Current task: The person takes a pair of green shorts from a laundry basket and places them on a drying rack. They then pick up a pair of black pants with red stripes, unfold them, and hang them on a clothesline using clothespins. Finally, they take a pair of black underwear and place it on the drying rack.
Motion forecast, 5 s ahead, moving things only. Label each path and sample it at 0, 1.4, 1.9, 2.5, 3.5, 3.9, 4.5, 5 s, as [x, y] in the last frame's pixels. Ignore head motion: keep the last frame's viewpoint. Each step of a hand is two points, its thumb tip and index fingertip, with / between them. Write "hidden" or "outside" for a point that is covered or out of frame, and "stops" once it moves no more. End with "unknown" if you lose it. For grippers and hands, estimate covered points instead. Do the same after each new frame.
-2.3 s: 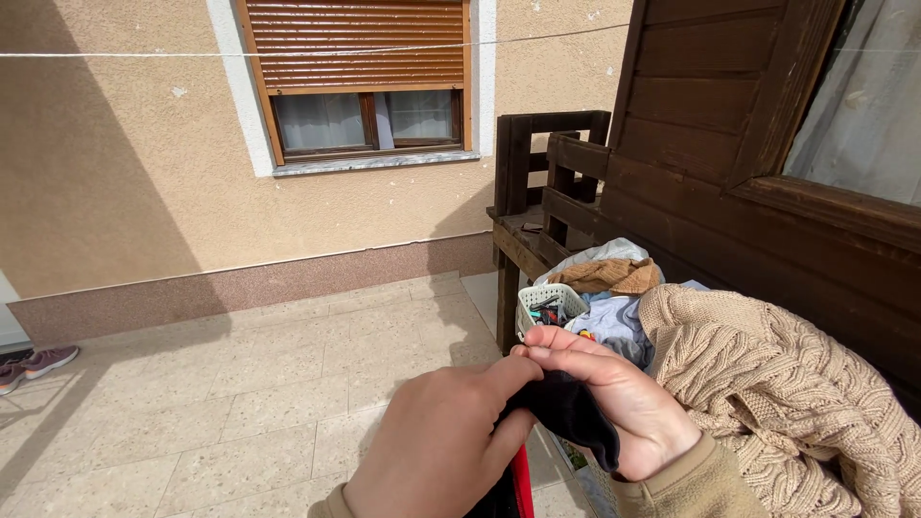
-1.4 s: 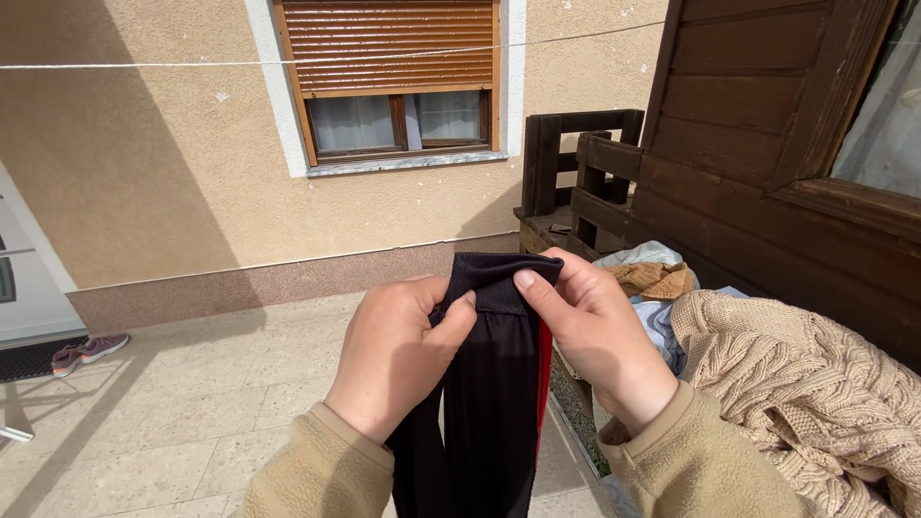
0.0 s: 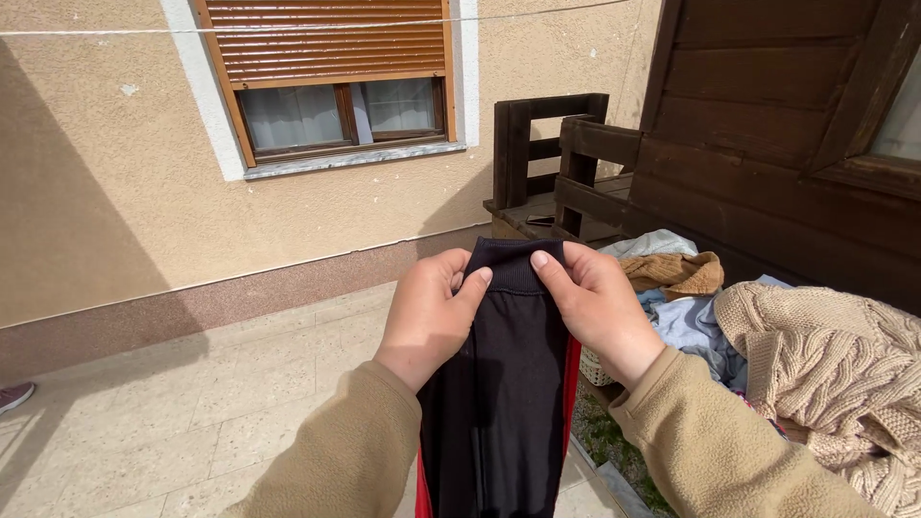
black pants with red stripes: [497, 388] [517, 275] [513, 268] [511, 276] [498, 284] [490, 287] [454, 295] [363, 329]
black clothespin: hidden hidden hidden hidden hidden [584, 290] [510, 226] [385, 270]
light gray clothespin: hidden hidden hidden hidden hidden hidden [535, 242] [407, 292]
left hand: [485, 273]/[495, 279] [506, 226]/[516, 235] [497, 232]/[508, 240] [498, 234]/[507, 244] [483, 247]/[494, 253] [471, 249]/[483, 257] [425, 261]/[430, 276] [324, 315]/[330, 336]
right hand: [531, 254]/[517, 267] [608, 319]/[596, 326] [585, 347]/[579, 347] [587, 309]/[589, 314] [589, 323]/[593, 328] [581, 293]/[589, 298] [512, 206]/[519, 206] [376, 253]/[372, 259]

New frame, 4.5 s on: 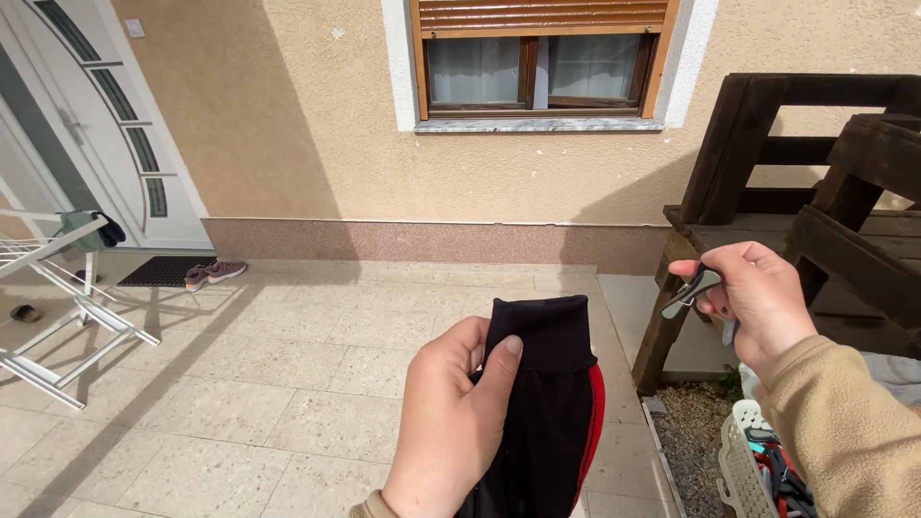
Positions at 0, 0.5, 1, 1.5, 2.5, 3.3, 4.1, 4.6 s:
black pants with red stripes: [544, 417] [397, 414] [74, 476] outside outside outside hidden hidden
black clothespin: [691, 292] [481, 302] [145, 329] outside outside outside hidden hidden
light gray clothespin: [728, 332] [500, 341] [177, 398] hidden hidden hidden hidden hidden
left hand: [516, 341]/[516, 369] [356, 374]/[350, 410] outside/[27, 447] outside unknown
right hand: [706, 259]/[719, 265] [476, 277]/[469, 283] [86, 235]/[74, 323] outside outside outside unknown

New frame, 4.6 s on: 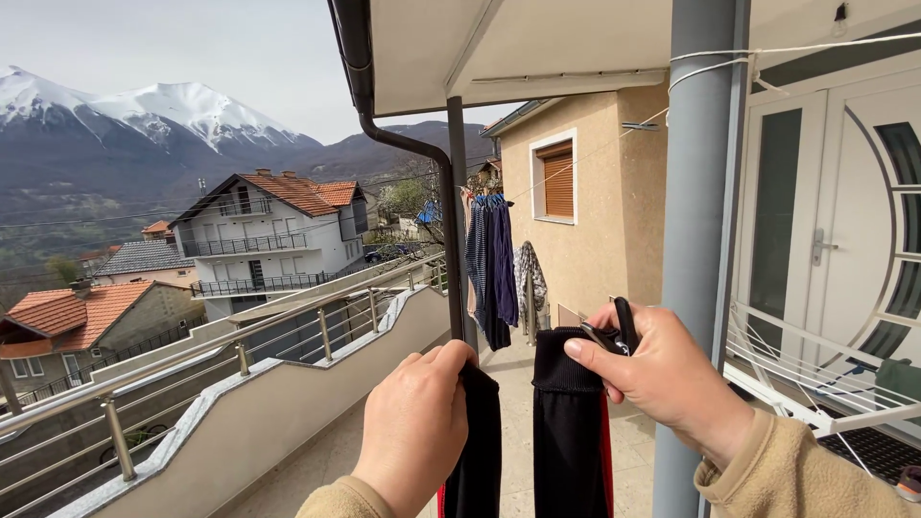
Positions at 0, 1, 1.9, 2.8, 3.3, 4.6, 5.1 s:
black pants with red stripes: [567, 439] [493, 303] [478, 269] [506, 248] [503, 227] [532, 228] [530, 233]
black clothespin: [613, 331] [516, 248] [491, 235] [515, 225] [509, 201] [537, 198] [540, 201]
left hand: [447, 384]/[464, 375] [450, 272]/[458, 268] [450, 251]/[456, 248] [486, 238]/[490, 238] [503, 208]/[514, 212] [532, 207]/[533, 203] [532, 212]/[536, 214]
right hand: [569, 343]/[586, 354] [501, 256]/[508, 262] [483, 240]/[486, 244] [511, 229]/[513, 232] [508, 204]/[510, 206] [542, 205]/[542, 204] [538, 208]/[547, 206]

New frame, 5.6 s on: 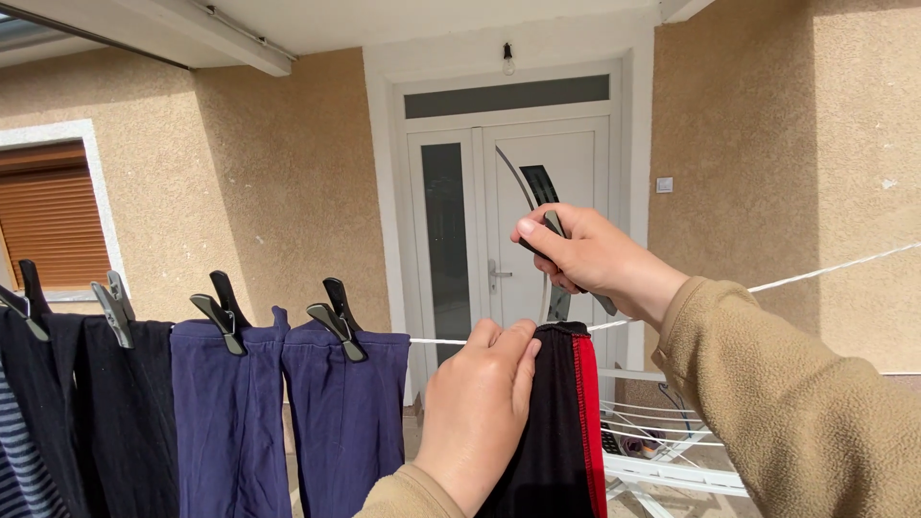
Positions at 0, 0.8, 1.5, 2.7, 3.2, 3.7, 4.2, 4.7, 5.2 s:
black pants with red stripes: [554, 432] [556, 441] [558, 444] [513, 475] [529, 441] [536, 439] [515, 429] [503, 434] [499, 456]
black clothespin: [544, 239] [539, 284] [539, 311] [539, 323] stops
light gray clothespin: [603, 301] [593, 310] [602, 314] [597, 314] hidden hidden hidden [588, 304] [612, 323]
left hand: [531, 347]/[529, 340] [533, 353]/[529, 343] [530, 358]/[515, 337] [497, 329]/[469, 347] [508, 205]/[497, 220] [546, 217]/[520, 250] [450, 287]/[457, 284] [477, 274]/[459, 279] [476, 299]/[451, 302]
right hand: [518, 224]/[516, 244] [533, 230]/[525, 267] [522, 262]/[545, 264] [525, 245]/[531, 265] [522, 288]/[517, 292] [511, 305]/[503, 305] [505, 301]/[510, 313] [555, 264]/[533, 245] [554, 273]/[551, 275]

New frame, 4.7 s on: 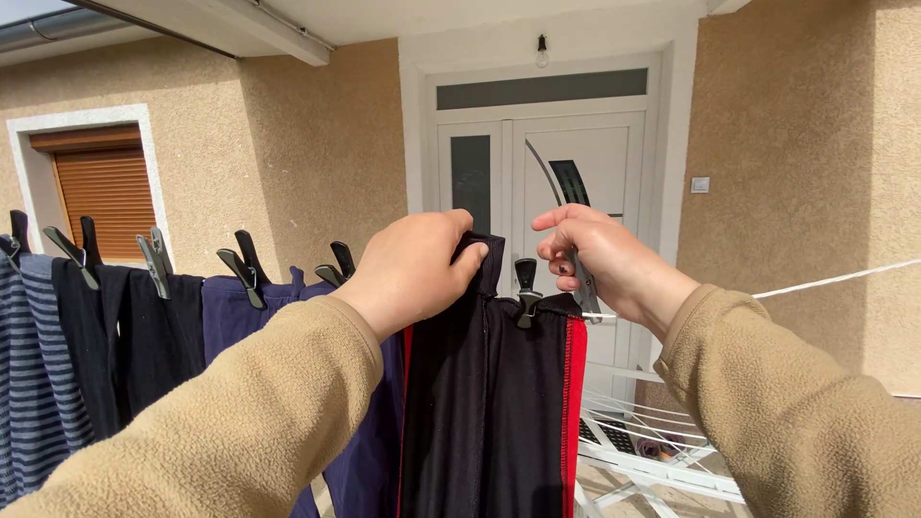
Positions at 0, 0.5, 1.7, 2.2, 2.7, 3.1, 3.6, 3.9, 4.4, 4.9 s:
black pants with red stripes: [489, 396] [489, 421] [503, 452] [515, 443] [512, 420] [512, 421] [515, 429] [509, 434] stops
light gray clothespin: [584, 285] [608, 306] [609, 294] [552, 194] [411, 216] [420, 273] [426, 293] [427, 301] [438, 271] [438, 277]
left hand: [475, 247]/[459, 252] [478, 274]/[455, 277] [482, 313]/[464, 340] [481, 316]/[464, 337] [481, 315]/[452, 272] [478, 318]/[458, 273] [481, 320]/[455, 301] [481, 320]/[458, 305] [458, 280]/[449, 295] [455, 287]/[446, 282]
right hand: [553, 245]/[536, 227] [554, 255]/[552, 257] [552, 247]/[556, 261] [575, 149]/[578, 166] [448, 175]/[466, 196] [448, 234]/[454, 255] [448, 260]/[447, 278] [442, 267]/[446, 284] [486, 261]/[490, 273] [495, 219]/[509, 267]

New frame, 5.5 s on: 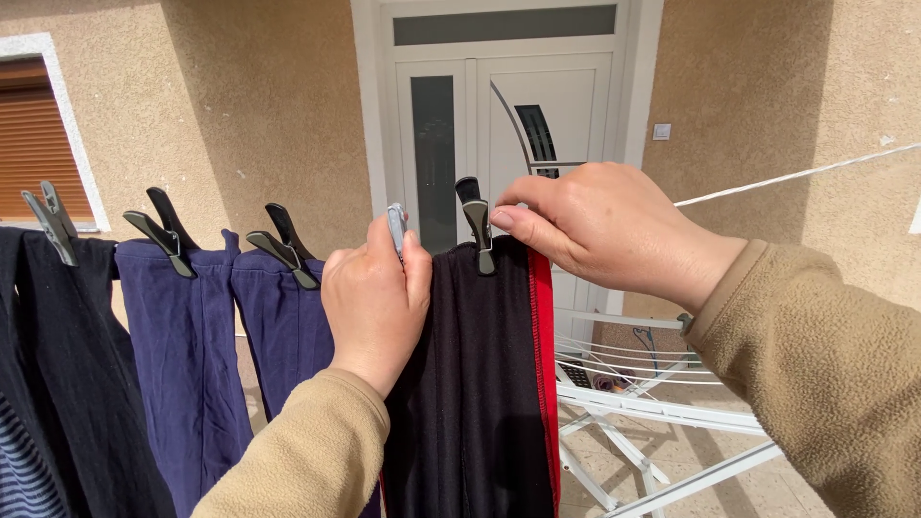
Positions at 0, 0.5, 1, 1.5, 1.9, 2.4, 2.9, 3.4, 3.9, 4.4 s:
black pants with red stripes: [472, 388] [462, 378] [453, 394] [457, 390] [465, 393] [481, 431] [466, 431] [466, 431] hidden hidden
light gray clothespin: [396, 230] [409, 229] [414, 232] [415, 220] [411, 233] [411, 233] [411, 233] hidden hidden hidden
left hand: [407, 240]/[398, 236] [403, 238]/[391, 257] [398, 241]/[382, 256] [404, 232]/[384, 243] [418, 245]/[381, 276] [427, 285]/[395, 284] [371, 276]/[361, 271] [687, 368]/[622, 350] unknown
right hand: [500, 218]/[516, 219] [596, 229]/[659, 234] [599, 238]/[655, 259] [604, 227]/[654, 242] [627, 212]/[649, 228] [548, 255]/[551, 232] [588, 246]/[584, 239] outside unknown

